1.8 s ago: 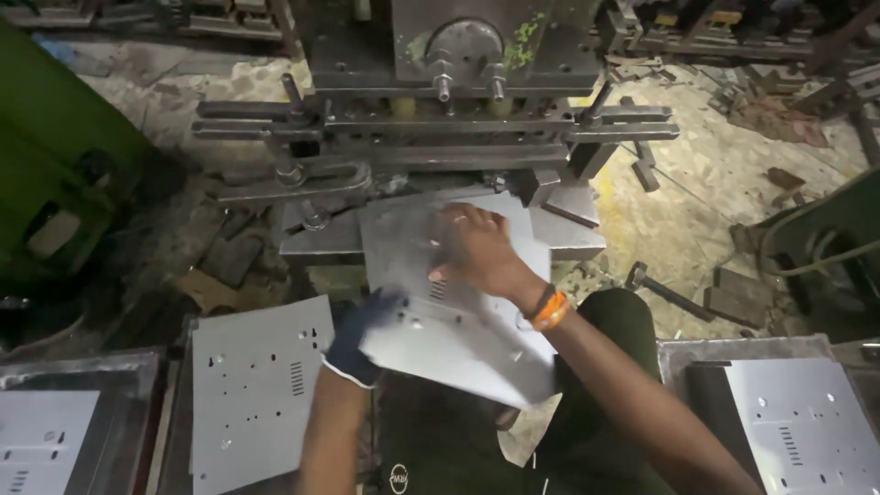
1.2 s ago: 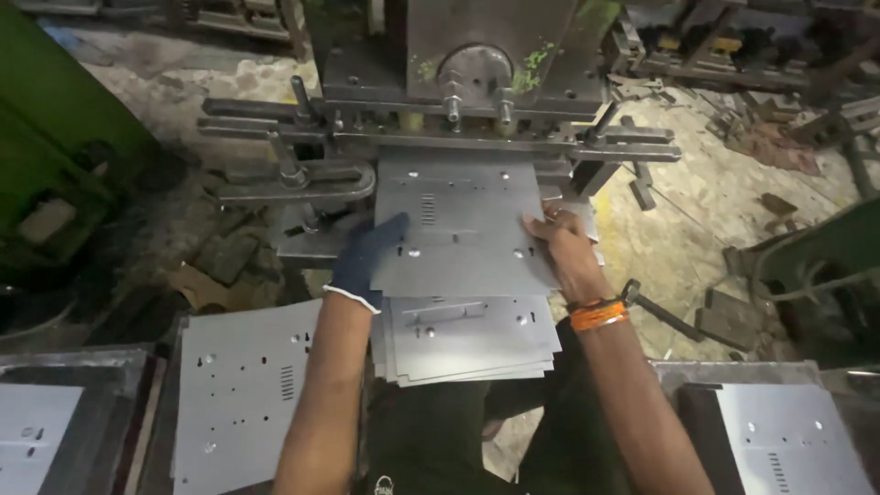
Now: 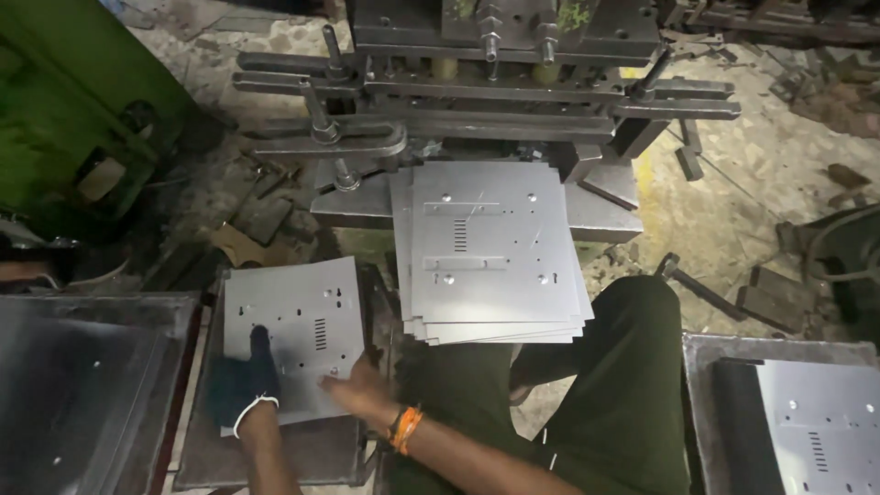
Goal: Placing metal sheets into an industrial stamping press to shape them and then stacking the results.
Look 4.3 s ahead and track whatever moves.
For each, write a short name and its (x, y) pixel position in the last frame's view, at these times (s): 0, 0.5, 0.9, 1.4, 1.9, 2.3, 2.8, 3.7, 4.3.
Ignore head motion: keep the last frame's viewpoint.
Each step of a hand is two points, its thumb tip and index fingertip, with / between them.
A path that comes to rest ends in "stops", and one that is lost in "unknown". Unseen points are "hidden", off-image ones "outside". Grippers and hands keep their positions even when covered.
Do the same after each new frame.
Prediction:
perforated metal sheet: (291, 337) (323, 319) (512, 194) (505, 171) (510, 181) (534, 250) (527, 171) (510, 258) (510, 258)
left hand: (258, 329)/(222, 360) (273, 331)/(266, 337) (447, 198)/(444, 175) (435, 163)/(436, 155) (413, 171)/(446, 162) (457, 257)/(477, 235) (454, 175)/(458, 171) (324, 239)/(310, 232) (259, 309)/(241, 349)
right hand: (322, 378)/(335, 364) (392, 361)/(392, 334) (577, 208)/(571, 204) (567, 178)/(573, 191) (547, 187)/(576, 186) (494, 246)/(500, 188) (586, 180)/(581, 185) (470, 253)/(462, 237) (315, 375)/(324, 344)

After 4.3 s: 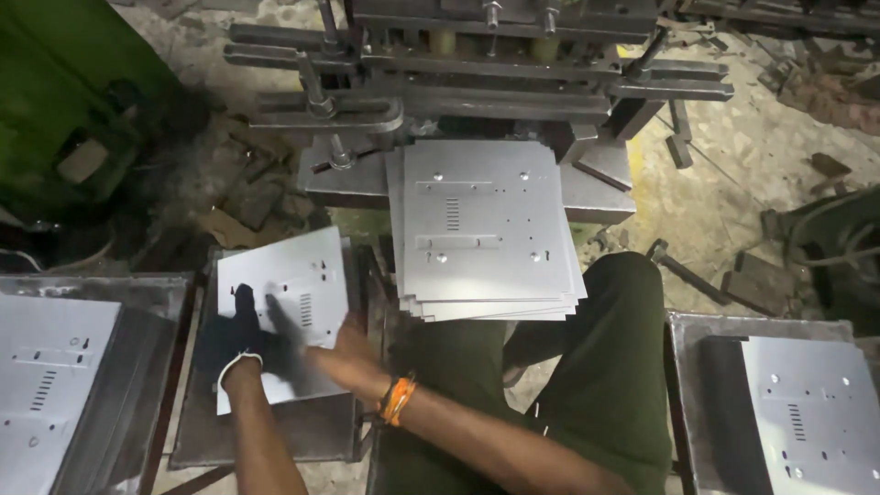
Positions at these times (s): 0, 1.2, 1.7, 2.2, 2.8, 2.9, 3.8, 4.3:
perforated metal sheet: (282, 316) (504, 153) (503, 149) (509, 177) (528, 167) (518, 147) (505, 210) (505, 210)
left hand: (249, 288)/(231, 329) (436, 150)/(438, 147) (431, 148)/(432, 145) (413, 161)/(445, 150) (460, 184)/(465, 166) (449, 154)/(452, 151) (370, 188)/(356, 169) (240, 313)/(222, 341)
right hand: (308, 352)/(317, 322) (566, 150)/(574, 147) (560, 152)/(570, 170) (541, 166)/(553, 158) (569, 175)/(581, 160) (581, 151)/(576, 153) (555, 165)/(569, 144) (320, 346)/(335, 322)

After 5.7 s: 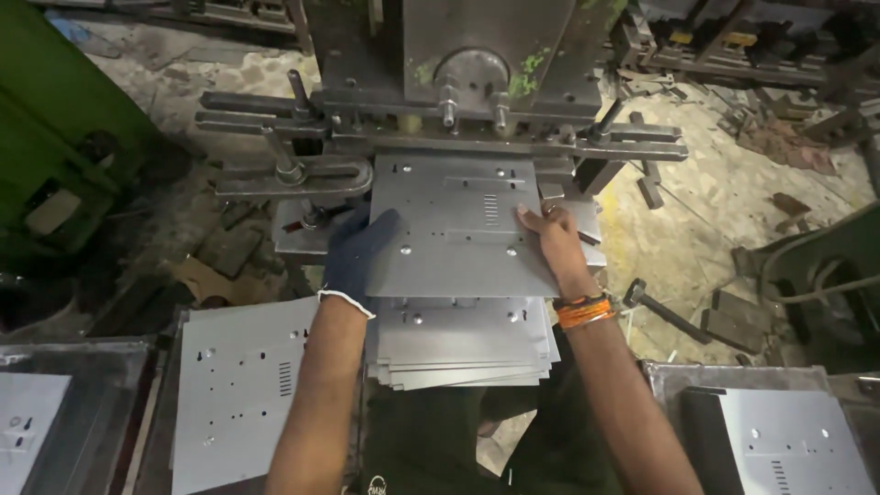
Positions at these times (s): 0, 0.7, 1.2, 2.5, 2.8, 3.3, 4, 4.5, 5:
perforated metal sheet: (458, 223) (439, 306) (467, 237) (457, 238) (468, 327) stops
perforated metal sheet: (249, 391) (249, 391) (249, 391) (249, 391) (249, 391) (239, 391) (452, 260) (463, 216) (464, 216)
left hand: (391, 216)/(393, 209) (364, 267)/(401, 242) (412, 249)/(420, 228) (382, 234)/(383, 222) (252, 302)/(223, 292) (182, 390)/(170, 422) (396, 285)/(397, 253) (401, 209)/(406, 204) (400, 209)/(404, 204)
right hand: (521, 207)/(542, 228) (449, 253)/(445, 198) (530, 233)/(539, 234) (514, 217)/(522, 221) (388, 312)/(381, 294) (263, 429)/(276, 406) (527, 264)/(525, 248) (528, 213)/(528, 209) (528, 214)/(532, 207)

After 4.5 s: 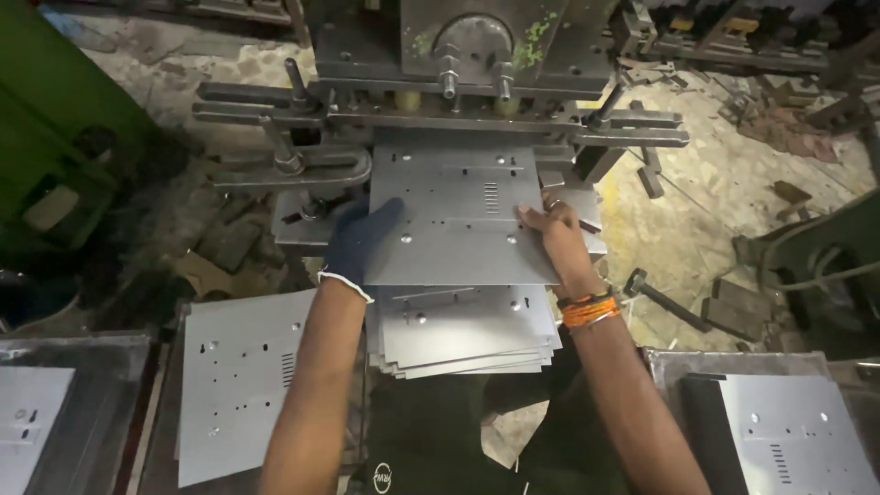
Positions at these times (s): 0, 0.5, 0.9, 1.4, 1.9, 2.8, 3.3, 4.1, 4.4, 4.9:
perforated metal sheet: (458, 212) (460, 211) (461, 205) (447, 323) (463, 219) (465, 215) (456, 306) stops
perforated metal sheet: (252, 382) (252, 382) (252, 382) (252, 382) (252, 382) (252, 382) (252, 382) (238, 380) (312, 341) (466, 213)
left hand: (397, 206)/(402, 201) (396, 205)/(400, 201) (386, 205)/(400, 202) (406, 289)/(423, 267) (411, 209)/(415, 194) (393, 191)/(398, 181) (289, 275)/(280, 261) (203, 398)/(185, 415) (259, 374)/(260, 357) (405, 215)/(404, 205)
right hand: (524, 208)/(524, 204) (524, 209)/(529, 202) (506, 216)/(543, 199) (444, 269)/(451, 202) (539, 213)/(541, 220) (529, 208)/(544, 203) (490, 273)/(490, 249) (272, 423)/(288, 390) (406, 391)/(405, 342) (536, 214)/(533, 222)

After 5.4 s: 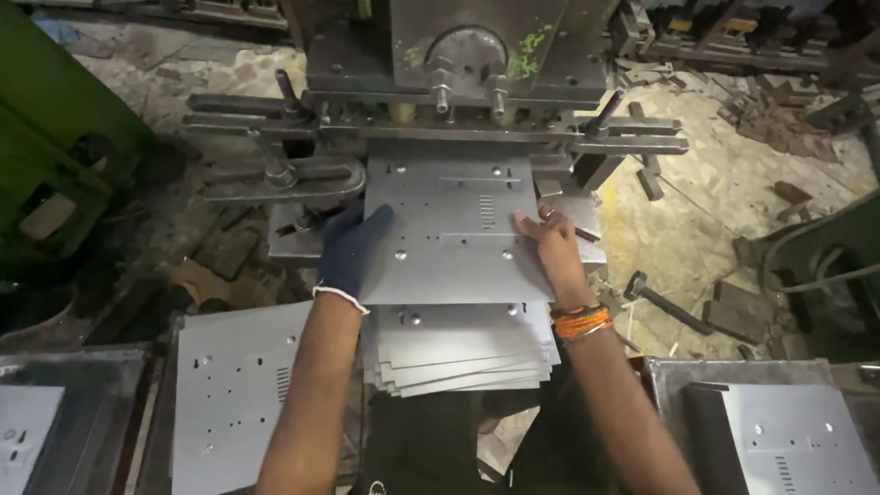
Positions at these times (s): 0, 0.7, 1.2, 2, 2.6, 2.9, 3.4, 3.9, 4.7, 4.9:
perforated metal sheet: (452, 224) (460, 257) (468, 304) (460, 221) (454, 220) (456, 277) stops
left hand: (388, 214)/(389, 205) (362, 229)/(403, 222) (390, 318)/(414, 262) (379, 258)/(385, 220) (372, 258)/(370, 237) (285, 314)/(277, 299) (198, 415)/(167, 440) (201, 433)/(189, 435) (219, 413)/(157, 442) (197, 413)/(175, 446)
right hand: (520, 216)/(522, 224) (503, 236)/(522, 224) (476, 278)/(502, 214) (533, 213)/(534, 223) (529, 231)/(526, 222) (460, 281)/(457, 253) (280, 447)/(287, 418) (254, 462)/(293, 402) (283, 447)/(291, 420) (301, 429)/(301, 416)

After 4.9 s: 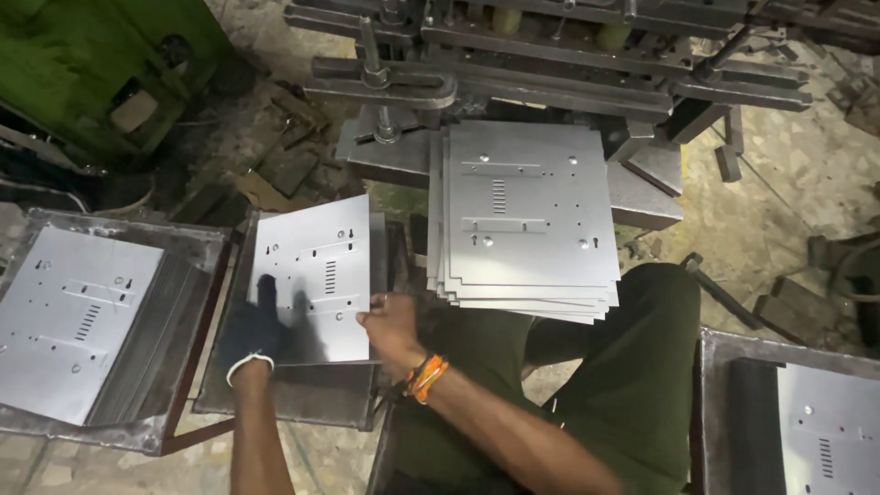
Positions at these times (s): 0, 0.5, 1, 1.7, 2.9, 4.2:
perforated metal sheet: (311, 282) (319, 286) (314, 288) (311, 287) (563, 146) (532, 246)
left hand: (271, 283)/(246, 310) (260, 274)/(246, 313) (258, 297)/(252, 304) (255, 285)/(245, 304) (497, 131)/(499, 127) (501, 207)/(515, 191)
right hand: (359, 315)/(360, 305) (371, 322)/(378, 318) (369, 319)/(386, 314) (324, 341)/(337, 309) (636, 156)/(626, 148) (543, 203)/(539, 165)

